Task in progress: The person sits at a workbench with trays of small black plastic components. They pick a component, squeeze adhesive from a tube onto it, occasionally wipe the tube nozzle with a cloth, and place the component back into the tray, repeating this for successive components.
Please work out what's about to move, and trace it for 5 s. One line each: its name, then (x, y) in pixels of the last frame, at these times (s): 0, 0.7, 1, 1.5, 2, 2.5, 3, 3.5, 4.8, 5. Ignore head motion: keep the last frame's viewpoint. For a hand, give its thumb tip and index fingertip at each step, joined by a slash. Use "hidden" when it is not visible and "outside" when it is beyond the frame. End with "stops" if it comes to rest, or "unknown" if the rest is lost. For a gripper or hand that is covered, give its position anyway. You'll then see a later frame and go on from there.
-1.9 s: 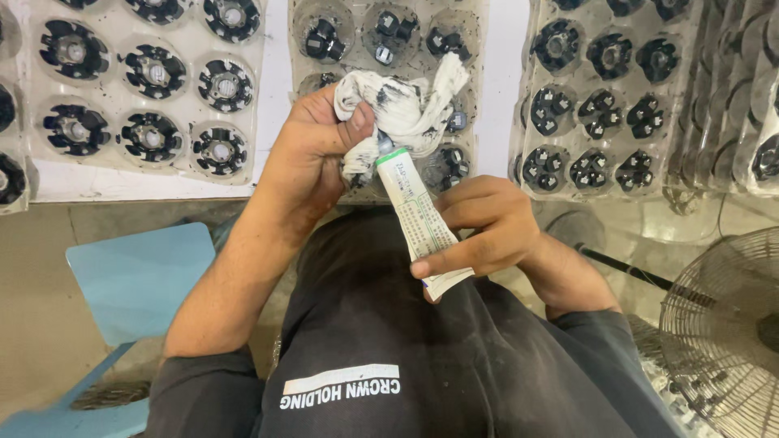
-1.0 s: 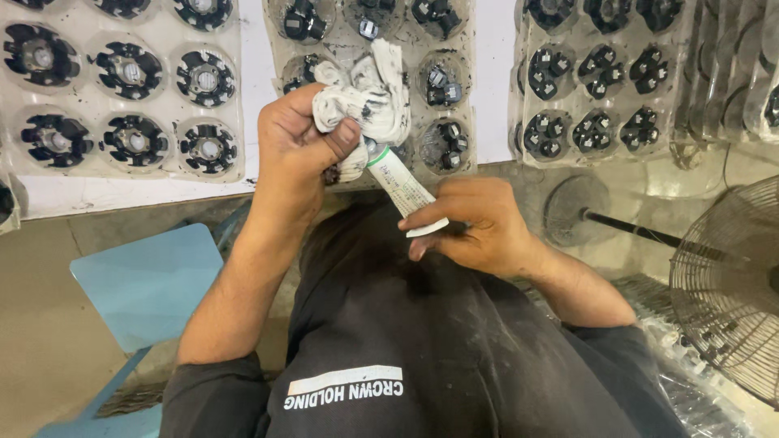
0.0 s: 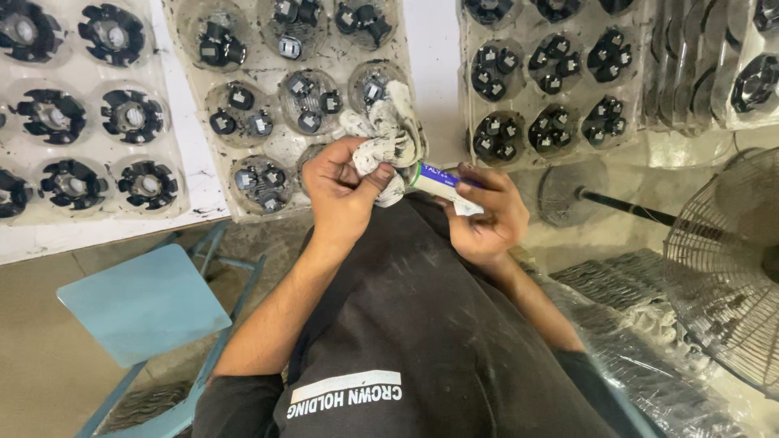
stained white cloth: (387, 136) (447, 132) (448, 65) (456, 74) (456, 74) (456, 74) (456, 74) (453, 29) (468, 40) (468, 40)
white and blue adhesive tube: (442, 185) (487, 143) (504, 115) (500, 116) (480, 117) (473, 96) (486, 85) (499, 78) (553, 97) (553, 103)
small black plastic component: hidden hidden hidden (378, 120) (378, 120) (384, 100) (390, 82) hidden (468, 91) (478, 99)
left hand: (389, 162)/(381, 149) (415, 129)/(422, 128) (412, 59)/(422, 79) (327, 126)/(316, 104) (405, 192)/(390, 179) (389, 98)/(378, 88) (392, 81)/(378, 73) (440, 62)/(444, 47) (457, 107)/(446, 76) (469, 114)/(455, 84)
right hand: (441, 197)/(465, 186) (493, 152)/(503, 131) (527, 122)/(512, 104) (521, 122)/(506, 105) (504, 121)/(484, 107) (495, 98)/(478, 88) (503, 93)/(493, 77) (515, 85)/(505, 69) (566, 108)/(572, 88) (565, 116)/(579, 93)

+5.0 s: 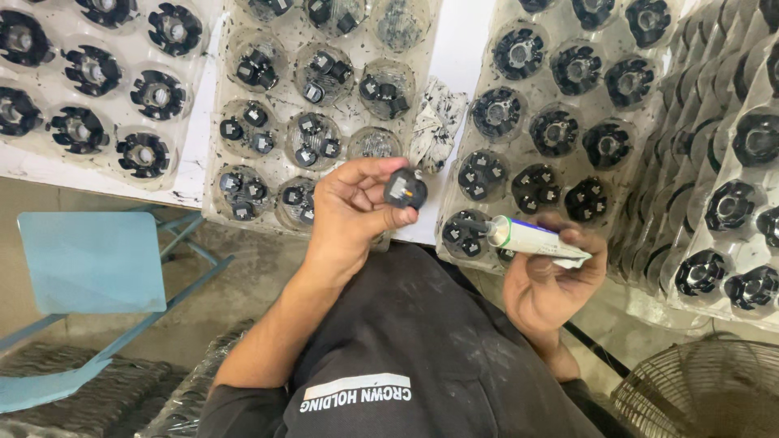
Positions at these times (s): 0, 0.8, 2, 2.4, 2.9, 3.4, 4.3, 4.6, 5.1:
white and blue adhesive tube: (531, 240) (507, 246) (506, 247) (504, 248) (502, 245) (501, 239) (520, 238) (495, 245) (503, 241)
small black plastic component: (405, 190) (427, 196) (427, 186) (426, 188) (429, 204) (419, 196) (328, 105) (333, 113) (341, 127)
small black plastic component: (363, 143) (363, 143) (363, 143) (363, 143) (363, 143) (363, 143) (363, 143) (363, 143) (319, 150)
left hand: (409, 210)/(400, 163) (427, 217)/(422, 174) (433, 212)/(427, 165) (435, 218)/(430, 170) (430, 229)/(438, 186) (417, 220)/(428, 183) (323, 125)/(326, 95) (336, 128)/(349, 120) (342, 170)/(330, 153)
right hand: (543, 265)/(571, 240) (511, 266)/(550, 262) (508, 258)/(535, 265) (501, 258)/(532, 268) (500, 254)/(534, 267) (499, 247)/(527, 262) (528, 260)/(568, 259) (502, 262)/(537, 258) (513, 259)/(549, 252)

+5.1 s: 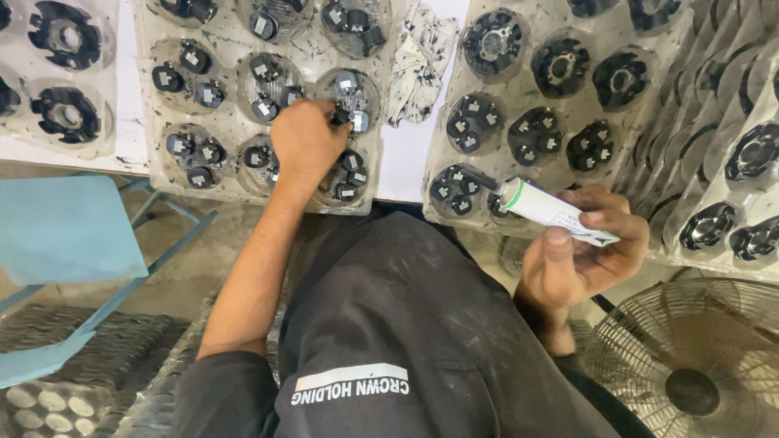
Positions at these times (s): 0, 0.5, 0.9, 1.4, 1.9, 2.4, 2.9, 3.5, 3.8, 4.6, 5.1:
white and blue adhesive tube: (547, 209) (541, 183) (482, 216) (396, 257) (349, 263) (344, 260) (327, 257) (322, 261) (326, 261) (473, 257) (524, 245)
small black plastic component: (340, 117) (318, 111) (281, 191) (145, 220) (81, 204) (65, 192) (80, 190) (122, 226) (143, 225) (320, 121) (341, 106)
left hand: (347, 127)/(332, 107) (330, 117)/(314, 94) (364, 197)/(342, 146) (294, 210)/(285, 161) (263, 213)/(246, 158) (249, 204)/(232, 148) (251, 209)/(232, 148) (244, 237)/(261, 184) (247, 234)/(264, 188) (346, 131)/(339, 98) (349, 118)/(333, 102)
right hand: (559, 230)/(595, 219) (562, 202)/(579, 180) (491, 249)/(526, 221) (396, 280)/(433, 284) (346, 270)/(371, 290) (345, 262)/(360, 289) (327, 260)/(344, 289) (317, 268)/(348, 293) (324, 269)/(351, 292) (463, 288)/(516, 293) (525, 271)/(568, 272)

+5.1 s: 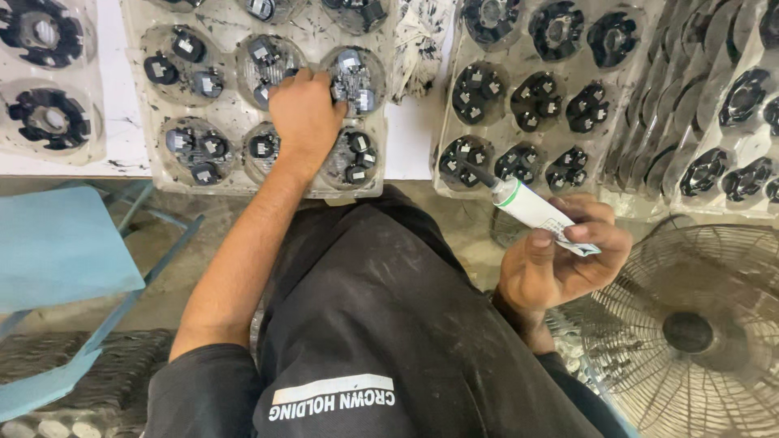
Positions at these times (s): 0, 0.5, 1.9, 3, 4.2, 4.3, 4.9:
white and blue adhesive tube: (536, 211) (555, 190) (522, 210) (526, 211) (543, 206) (542, 207) (567, 182)
small black plastic component: (337, 91) hidden (314, 77) stops
small black plastic component: (364, 100) (352, 94) (428, 185) (434, 173) (463, 194) (458, 191) (389, 130)
left hand: (342, 104)/(324, 88) (362, 93)/(332, 91) (423, 184)/(402, 139) (433, 183)/(408, 131) (443, 207)/(444, 153) (440, 204)/(440, 151) (391, 149)/(363, 107)
right hand: (539, 234)/(577, 232) (569, 210)/(602, 205) (522, 222)/(565, 221) (518, 215)/(559, 230) (542, 211)/(585, 227) (541, 216)/(583, 227) (575, 203)/(616, 203)

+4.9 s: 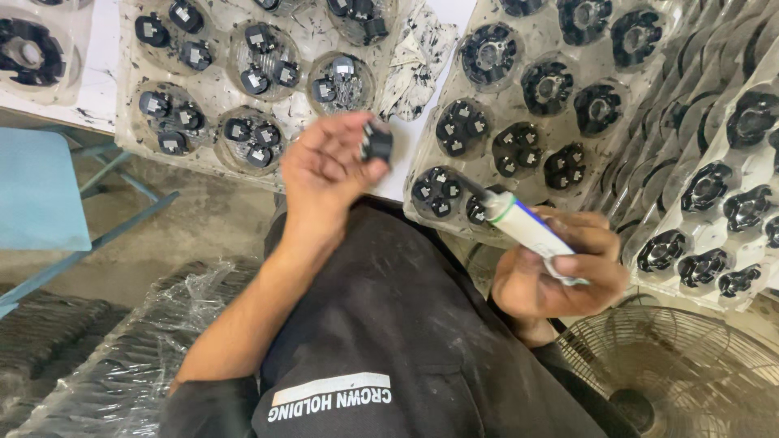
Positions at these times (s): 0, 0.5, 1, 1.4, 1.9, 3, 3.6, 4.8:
white and blue adhesive tube: (529, 229) (530, 222) (528, 211) (516, 202) (509, 177) (481, 220) (478, 220) (494, 214)
small black plastic component: (376, 142) (343, 91) (347, 75) stops
small black plastic component: (337, 147) (337, 147) (337, 147) (329, 136) (328, 137) (379, 169) (387, 170) (390, 174)
left hand: (380, 167)/(364, 124) (337, 110)/(339, 85) (327, 134)/(315, 123) (343, 143)/(325, 127) (345, 154)/(316, 127) (394, 179)/(385, 138) (390, 191)/(388, 141) (409, 197)/(405, 151)
right hand: (532, 249)/(568, 256) (543, 244)/(578, 246) (540, 233)/(578, 234) (526, 225)/(566, 220) (527, 190)/(547, 174) (476, 231)/(516, 237) (470, 222)/(505, 239) (487, 218)/(526, 236)

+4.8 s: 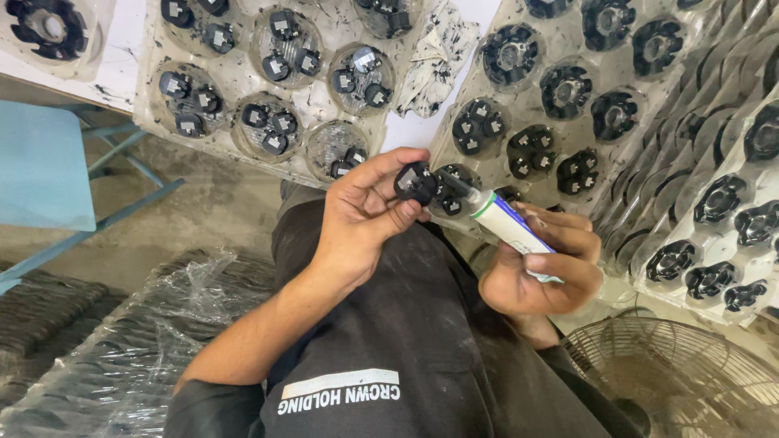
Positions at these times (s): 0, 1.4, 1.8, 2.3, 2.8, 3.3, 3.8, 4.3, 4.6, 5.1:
white and blue adhesive tube: (509, 226) (519, 217) (501, 214) (508, 209) (505, 209) (490, 241) (486, 238) (488, 241) (486, 241) (495, 239)
small black plastic component: (415, 184) (323, 86) (319, 117) stops
small black plastic component: (340, 169) (340, 169) (340, 169) (332, 153) (328, 154) (386, 168) (396, 168) (395, 169) (390, 169) (410, 189)
left hand: (422, 204)/(420, 157) (326, 109)/(313, 74) (311, 142)/(321, 116) (340, 167)/(325, 142) (357, 188)/(318, 136) (387, 195)/(382, 148) (398, 198)/(395, 147) (399, 197)/(394, 146) (398, 202)/(389, 150) (407, 218)/(414, 172)
right hand: (501, 230)/(540, 251) (514, 226)/(551, 244) (498, 227)/(542, 238) (511, 223)/(550, 230) (502, 228)/(546, 225) (483, 249)/(527, 262) (478, 244)/(509, 265) (485, 252)/(513, 270) (473, 255)/(503, 270) (485, 243)/(517, 268)

